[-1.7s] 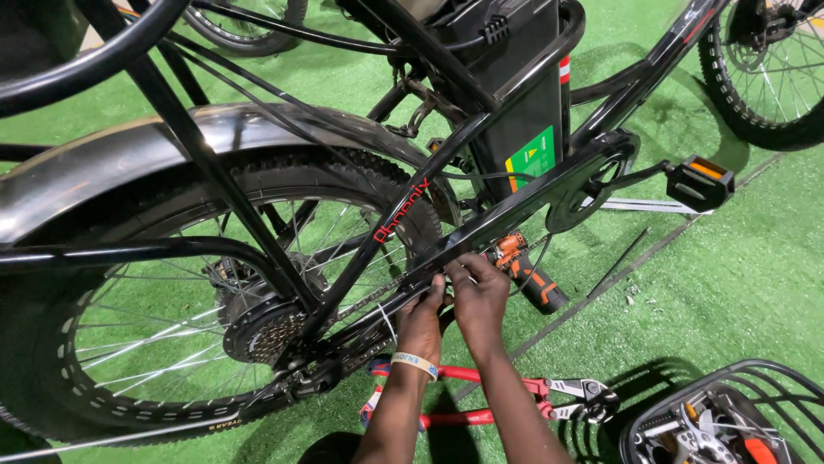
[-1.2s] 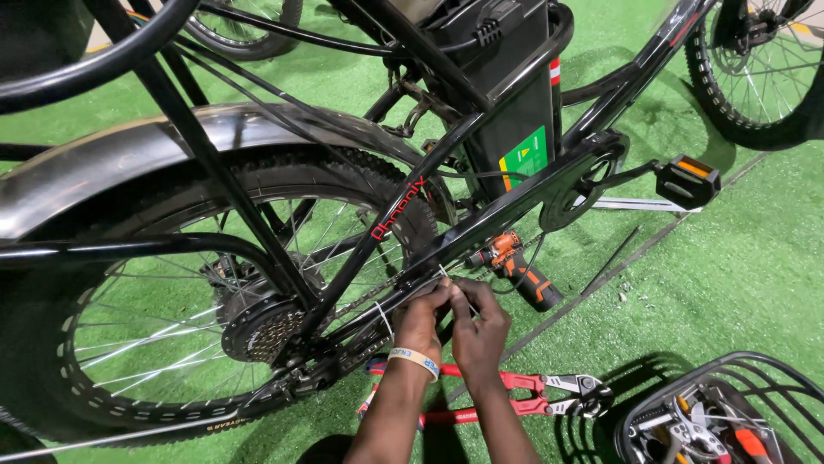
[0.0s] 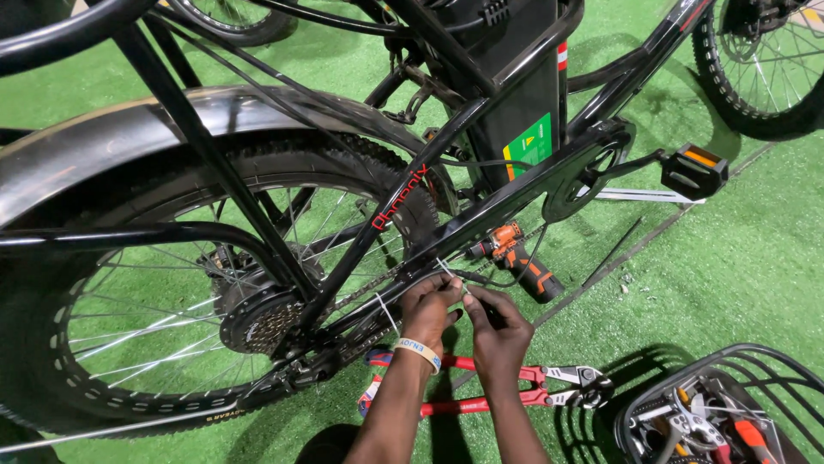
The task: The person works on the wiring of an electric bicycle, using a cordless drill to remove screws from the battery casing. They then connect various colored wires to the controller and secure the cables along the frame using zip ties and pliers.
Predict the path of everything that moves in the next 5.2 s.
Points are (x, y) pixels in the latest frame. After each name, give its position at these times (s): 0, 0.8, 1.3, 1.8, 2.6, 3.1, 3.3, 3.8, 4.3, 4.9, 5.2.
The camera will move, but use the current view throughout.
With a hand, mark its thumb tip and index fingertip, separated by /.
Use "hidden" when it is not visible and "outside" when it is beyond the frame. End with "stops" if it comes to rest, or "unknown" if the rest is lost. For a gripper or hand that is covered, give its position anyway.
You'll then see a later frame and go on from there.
white zip tie: (449, 273) (446, 275) (444, 275) (443, 275) (441, 280) (443, 279) (442, 282) (453, 277) (447, 290) (457, 273) (465, 280)
left hand: (458, 287)/(458, 284) (456, 288)/(457, 285) (459, 279)/(453, 278) (459, 280)/(451, 278) (456, 283)/(450, 284) (459, 290)/(451, 290) (454, 290)/(450, 291) (430, 278)/(446, 286) (428, 279)/(432, 284) (443, 275)/(439, 276) (448, 271)/(441, 274)
right hand: (466, 301)/(467, 290) (468, 298)/(470, 287) (467, 289)/(469, 278) (467, 284)/(472, 278) (456, 287)/(459, 278) (460, 302)/(454, 311) (464, 303)/(455, 316) (486, 295)/(480, 308) (475, 264)/(472, 275) (466, 248)/(466, 256) (462, 259)/(467, 262)

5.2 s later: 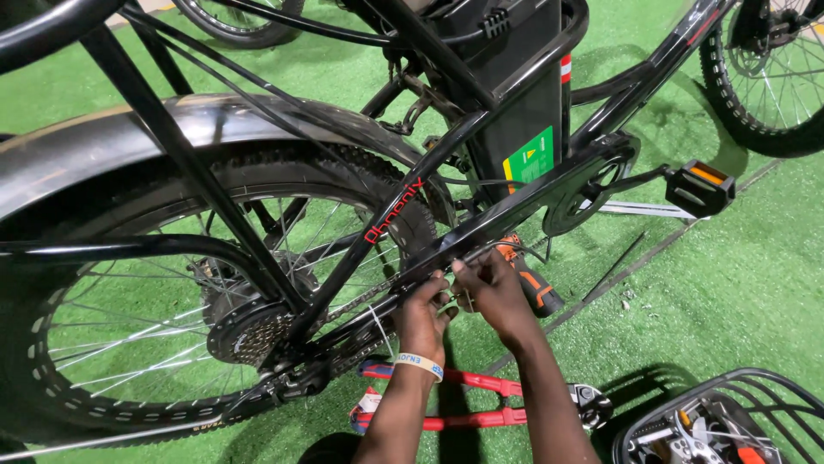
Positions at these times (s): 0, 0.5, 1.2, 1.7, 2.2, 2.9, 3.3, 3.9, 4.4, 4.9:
white zip tie: (461, 286) (458, 266) (458, 261) (443, 269) (445, 269) (452, 263) (449, 271) stops
left hand: (445, 277)/(438, 279) (446, 274)/(444, 274) (440, 278)/(425, 279) (441, 274)/(421, 270) (440, 275)/(427, 271) (444, 276)/(434, 277) (437, 275)/(442, 269) (435, 268)/(439, 261) (437, 269)/(441, 268) (438, 273)/(423, 278)
right hand: (458, 265)/(464, 268) (469, 271)/(466, 269) (464, 268)/(465, 274) (451, 278)/(445, 280) (451, 278)/(449, 290) (464, 273)/(450, 276) (459, 283)/(454, 291) (457, 290)/(444, 301) (454, 294)/(441, 292) (455, 296)/(442, 295)

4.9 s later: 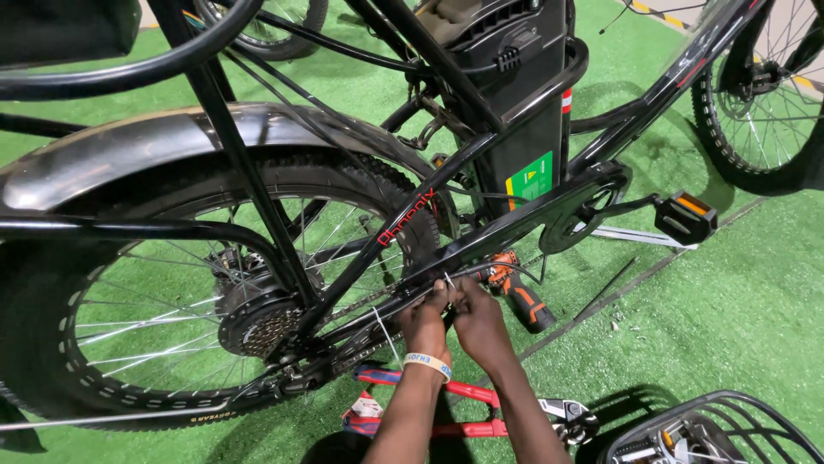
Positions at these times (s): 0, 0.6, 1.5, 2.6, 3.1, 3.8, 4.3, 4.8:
black wire basket of tools: (695, 436) (695, 436) outside (566, 429) (527, 443) (505, 446) stops
small red-handled pliers: outside outside hidden hidden hidden (532, 352) (568, 331) (531, 279)
left hand: (442, 284)/(427, 288) (448, 284)/(442, 281) (625, 421)/(613, 408) (451, 433)/(447, 430) (473, 367)/(469, 345) (484, 318)/(512, 340) (524, 329)/(523, 321) (456, 325)/(446, 301)
right hand: (459, 305)/(447, 304) (464, 292)/(452, 300) (680, 451)/(685, 445) (554, 439)/(565, 417) (499, 435)/(525, 410) (543, 376)/(543, 390) (551, 358)/(544, 308) (554, 313)/(533, 300)

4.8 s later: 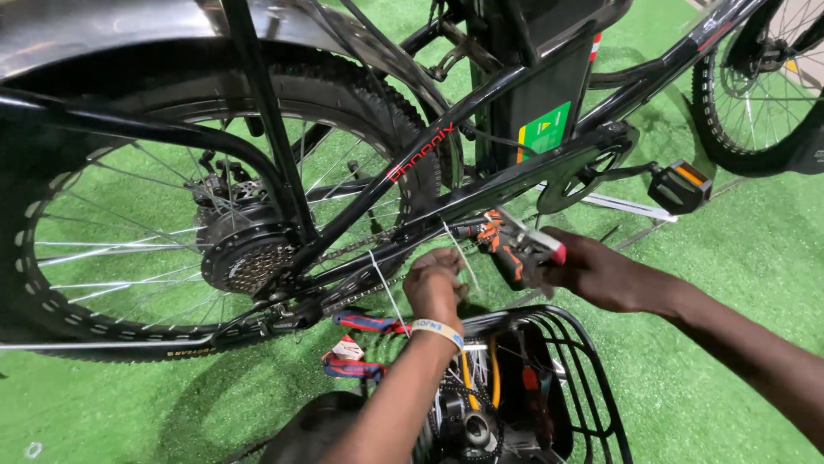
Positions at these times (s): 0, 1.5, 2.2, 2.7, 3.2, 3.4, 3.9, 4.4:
white zip tie: (389, 291) (389, 291) (389, 291) (389, 291) (389, 291) (389, 291) (389, 291) (387, 272)
small red-handled pliers: (536, 242) (494, 230) (496, 229) (498, 232) (499, 235) (499, 235) (510, 245) (445, 262)
left hand: (458, 279)/(450, 255) (462, 249)/(454, 242) (463, 248)/(454, 240) (465, 252)/(456, 242) (465, 253)/(456, 244) (465, 254)/(456, 244) (456, 273)/(457, 263) (391, 293)/(389, 290)
right hand: (557, 277)/(536, 263) (510, 228)/(526, 214) (519, 224)/(532, 210) (511, 234)/(521, 223) (517, 242)/(510, 227) (515, 243)/(506, 218) (536, 267)/(525, 239) (463, 268)/(459, 244)

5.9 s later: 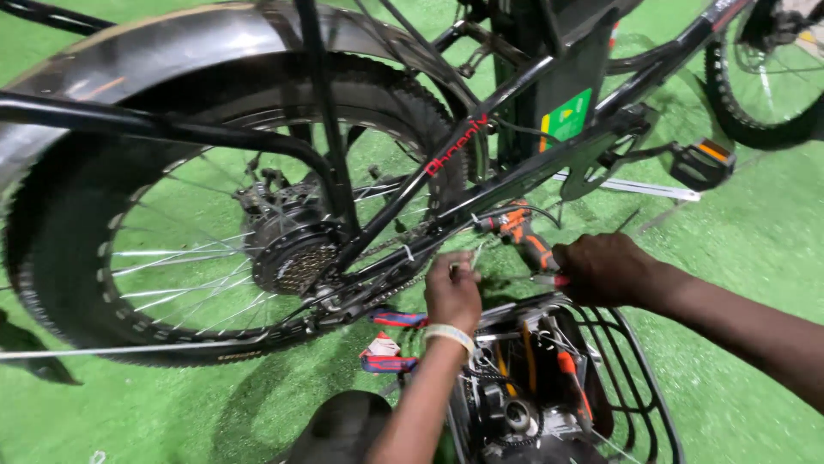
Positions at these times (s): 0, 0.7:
black wire basket of tools: (554, 389) (581, 385)
small red-handled pliers: (551, 280) (647, 312)
left hand: (463, 267)/(468, 260) (554, 336)/(553, 330)
right hand: (571, 287)/(575, 271) (649, 326)/(674, 318)

